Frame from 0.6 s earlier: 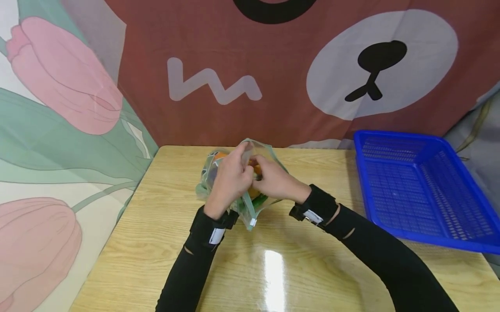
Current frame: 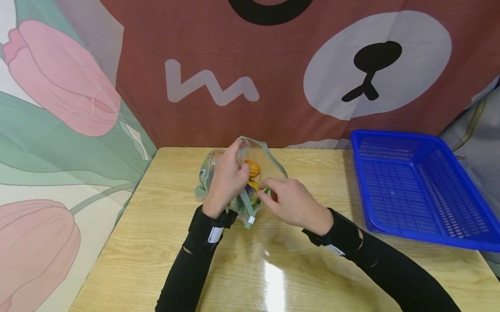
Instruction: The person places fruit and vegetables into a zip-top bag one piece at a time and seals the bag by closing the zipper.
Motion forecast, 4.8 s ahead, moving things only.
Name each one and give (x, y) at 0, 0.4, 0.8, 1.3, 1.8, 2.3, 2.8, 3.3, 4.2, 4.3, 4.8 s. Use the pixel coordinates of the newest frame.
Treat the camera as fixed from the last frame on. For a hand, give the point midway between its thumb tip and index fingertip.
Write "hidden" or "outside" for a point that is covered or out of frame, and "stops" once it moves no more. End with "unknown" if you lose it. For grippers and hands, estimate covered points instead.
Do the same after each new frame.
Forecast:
clear zip-top bag of produce with green print: (237, 183) (244, 177) (254, 171) (260, 177) (278, 201) (278, 199) (279, 199) (276, 200) (275, 201) (276, 201) (279, 201)
left hand: (247, 152) (242, 145) (230, 139) (222, 143) (226, 166) (247, 150) (298, 147) (316, 145) (316, 153) (314, 153) (305, 155)
right hand: (259, 195) (256, 216) (282, 177) (299, 143) (313, 146) (315, 145) (311, 145) (315, 143) (324, 145) (327, 144) (338, 144)

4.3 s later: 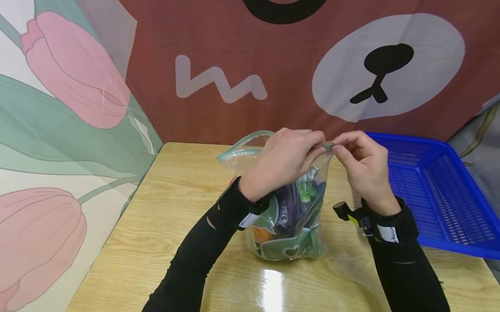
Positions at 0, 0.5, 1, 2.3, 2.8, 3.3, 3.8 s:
left hand: (324, 151) (314, 154) (294, 153) (245, 160) (238, 160) (243, 150) (259, 156)
right hand: (337, 143) (348, 143) (354, 141) (363, 141) (365, 140) (343, 145) (320, 162)

